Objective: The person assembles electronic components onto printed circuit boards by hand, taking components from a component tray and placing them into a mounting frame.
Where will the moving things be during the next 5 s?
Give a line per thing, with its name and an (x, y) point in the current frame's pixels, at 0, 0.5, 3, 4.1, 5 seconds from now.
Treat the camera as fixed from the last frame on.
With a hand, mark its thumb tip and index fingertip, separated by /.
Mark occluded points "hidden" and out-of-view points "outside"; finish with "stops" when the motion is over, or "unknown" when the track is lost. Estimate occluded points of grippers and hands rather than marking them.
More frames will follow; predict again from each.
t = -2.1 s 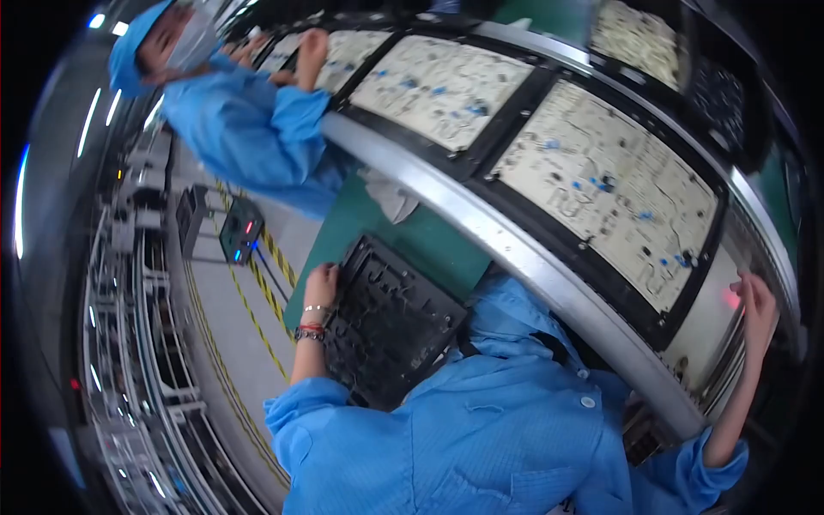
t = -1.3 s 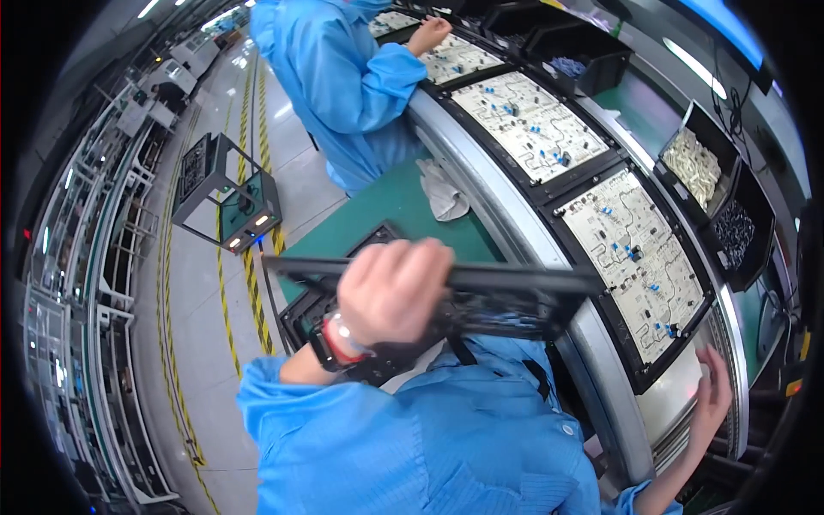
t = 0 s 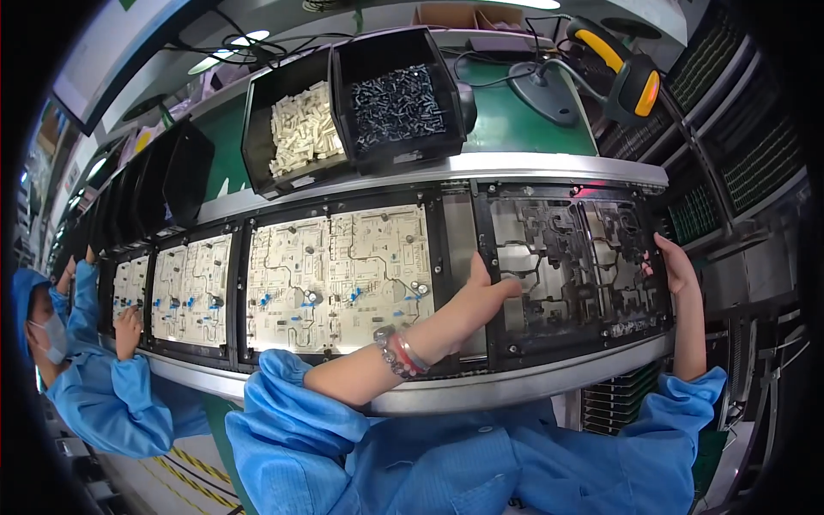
black mounting frame: (574, 270) (568, 260) (495, 246) (497, 191) (484, 185)
cream and green circuit board: hidden hidden hidden (696, 426) (679, 337)
left hand: (518, 285)/(504, 250) (493, 358)/(456, 250) (330, 461)/(288, 445) (407, 212)/(421, 208) (392, 204)/(409, 198)
right hand: (655, 231)/(646, 244) (647, 226)/(640, 236) (576, 146)/(549, 128) (664, 451)/(678, 418) (646, 385)/(652, 375)

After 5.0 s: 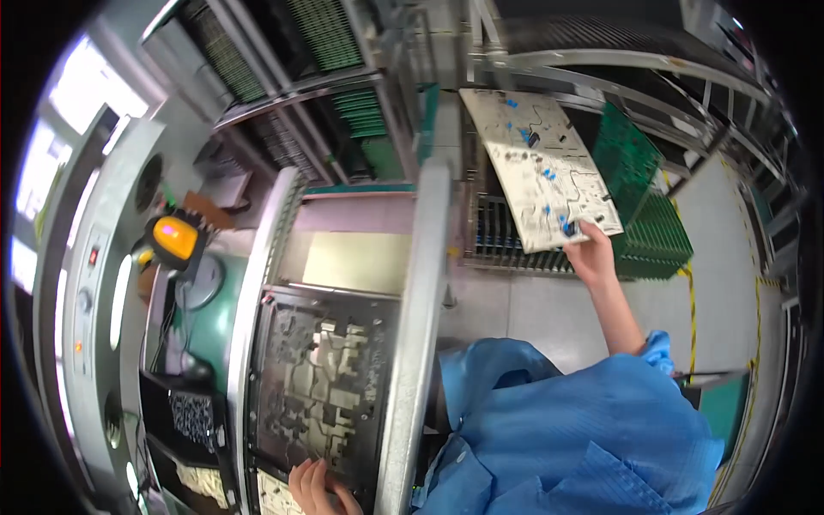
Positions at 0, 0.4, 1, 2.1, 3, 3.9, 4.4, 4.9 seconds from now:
black mounting frame: (322, 386) (388, 415) hidden (426, 450) stops
cream and green circuit board: (541, 167) (416, 188) (389, 179) (452, 397) (424, 397) (419, 436) (418, 448) (418, 448)
left hand: (328, 481)/(324, 463) outside/(393, 509) unknown
right hand: (579, 222)/(569, 209) (498, 218)/(470, 197) (460, 198)/(432, 182) (495, 262)/(449, 265) (491, 328)/(439, 287) (506, 402)/(461, 415) (492, 391)/(468, 415) (355, 302)/(343, 297)

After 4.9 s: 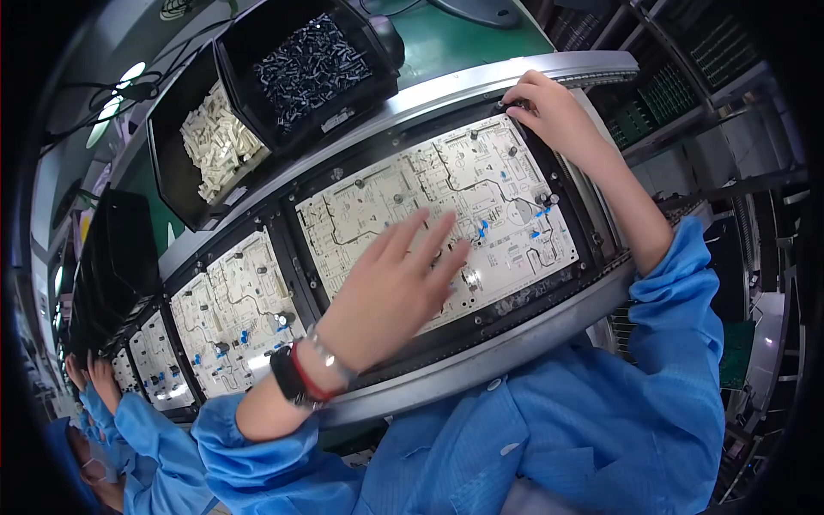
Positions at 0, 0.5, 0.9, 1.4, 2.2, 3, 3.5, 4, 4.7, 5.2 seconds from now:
small black component: hidden hidden hidden hidden hidden hidden hidden hidden (354, 196) (355, 310)
small white connector: hidden hidden hidden hidden hidden hidden hidden hidden (246, 156) (292, 223)
left hand: (437, 287)/(464, 242) (423, 222)/(435, 170) (419, 236)/(426, 175) (335, 345)/(348, 325) (332, 356)/(344, 340) (282, 235)/(296, 210) (295, 241)/(306, 215) (272, 140)/(269, 139) (229, 184)/(244, 162) (268, 247)/(276, 224)
right hand: (515, 113)/(512, 100) (504, 110)/(508, 107) (483, 121)/(492, 120) (470, 333)/(440, 317) (554, 295)/(522, 269) (431, 179)/(405, 164) (385, 172)/(386, 168) (341, 95)/(333, 92) (364, 177)/(364, 185) (369, 304)/(346, 306)

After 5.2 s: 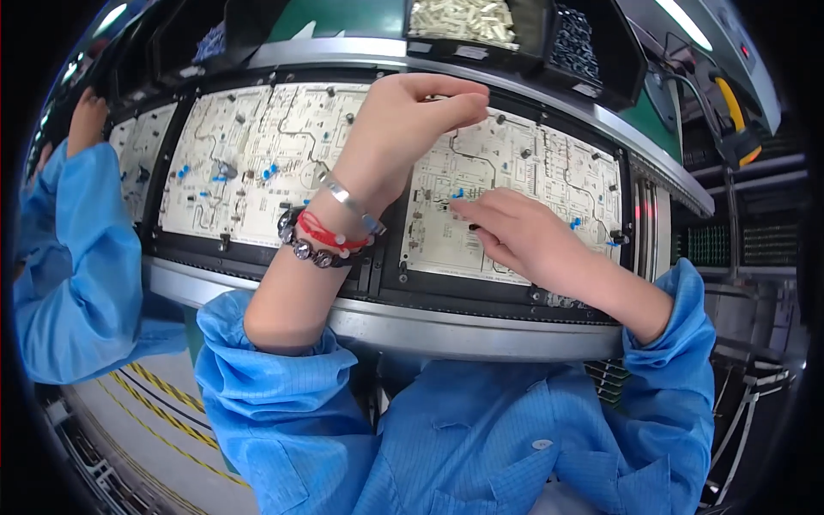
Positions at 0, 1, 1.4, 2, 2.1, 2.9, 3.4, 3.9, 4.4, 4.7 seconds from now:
small white connector: (487, 108) (509, 112) (488, 132) (516, 149) (513, 146) (513, 139) (513, 139) (513, 139) hidden hidden
small black component: hidden hidden hidden hidden hidden hidden (591, 53) (593, 213) (554, 257) (551, 253)
small white connector: hidden hidden hidden hidden hidden hidden hidden (559, 50) (578, 154) (584, 160)
left hand: (479, 103)/(480, 96) (500, 116)/(500, 110) (492, 142)/(492, 126) (491, 198)/(525, 147) (489, 196)/(525, 142) (497, 179)/(532, 151) (459, 24)/(456, 18) (551, 53)/(551, 43) (567, 157)/(569, 140) (574, 168)/(577, 153)
right hand: (484, 232)/(465, 219) (482, 241)/(474, 229) (507, 199)/(498, 163) (594, 52)/(588, 46) (594, 56)/(588, 50) (568, 71)/(571, 71) (596, 65)/(596, 71) (595, 216)/(595, 210) (554, 263)/(547, 232) (551, 259)/(551, 224)

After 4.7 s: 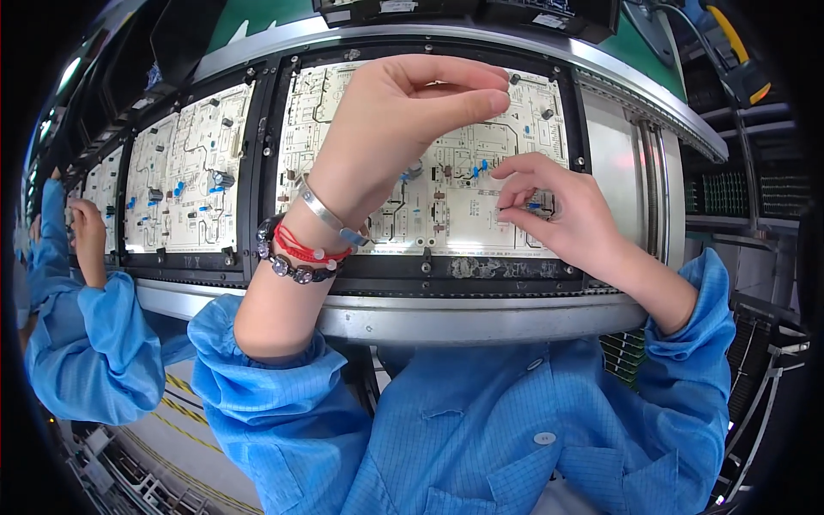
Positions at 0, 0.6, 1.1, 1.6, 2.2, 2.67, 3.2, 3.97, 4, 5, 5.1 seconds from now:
black mounting frame: hidden hidden hidden hidden hidden hidden hidden (293, 406) (292, 404) outside (294, 455)
small white connector: (507, 91) (511, 106) (516, 108) (526, 107) (544, 122) hidden hidden hidden hidden hidden hidden
left hand: (492, 104)/(500, 85) (505, 118)/(513, 94) (504, 120)/(515, 95) (518, 117)/(525, 95) (521, 149)/(537, 112) (522, 158)/(562, 123) (523, 150)/(567, 123) (219, 405)/(214, 404) (223, 403)/(220, 402) outside outside
right hand: (506, 216)/(498, 176) (504, 212)/(510, 189) (500, 209)/(508, 191) (500, 214)/(506, 195) (622, 153)/(613, 112) (634, 163)/(629, 126) (630, 168)/(627, 134) (574, 134)/(560, 107) (572, 132)/(558, 107) (563, 378)/(548, 268) (527, 383)/(516, 295)

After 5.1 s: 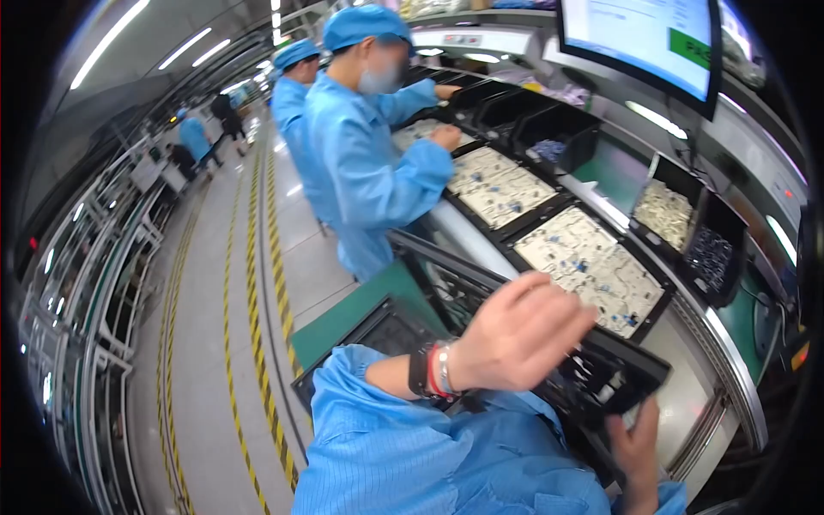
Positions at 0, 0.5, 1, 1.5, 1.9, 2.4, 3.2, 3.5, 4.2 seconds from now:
black mounting frame: (534, 328) (675, 413) (674, 441) (681, 411) (690, 410) (694, 420) (705, 415) (694, 395) (688, 394)
left hand: (570, 343)/(591, 308) (673, 332)/(675, 280) (668, 369)/(674, 358) (654, 351)/(659, 342) (652, 328)/(663, 292) (661, 341)/(686, 292) (656, 346)/(690, 302) (637, 341)/(664, 297) (641, 370)/(650, 318)
right hand: (615, 417)/(637, 376) (719, 430)/(720, 422) (719, 483)/(703, 477) (725, 447)/(712, 441) (725, 469)/(733, 463) unknown

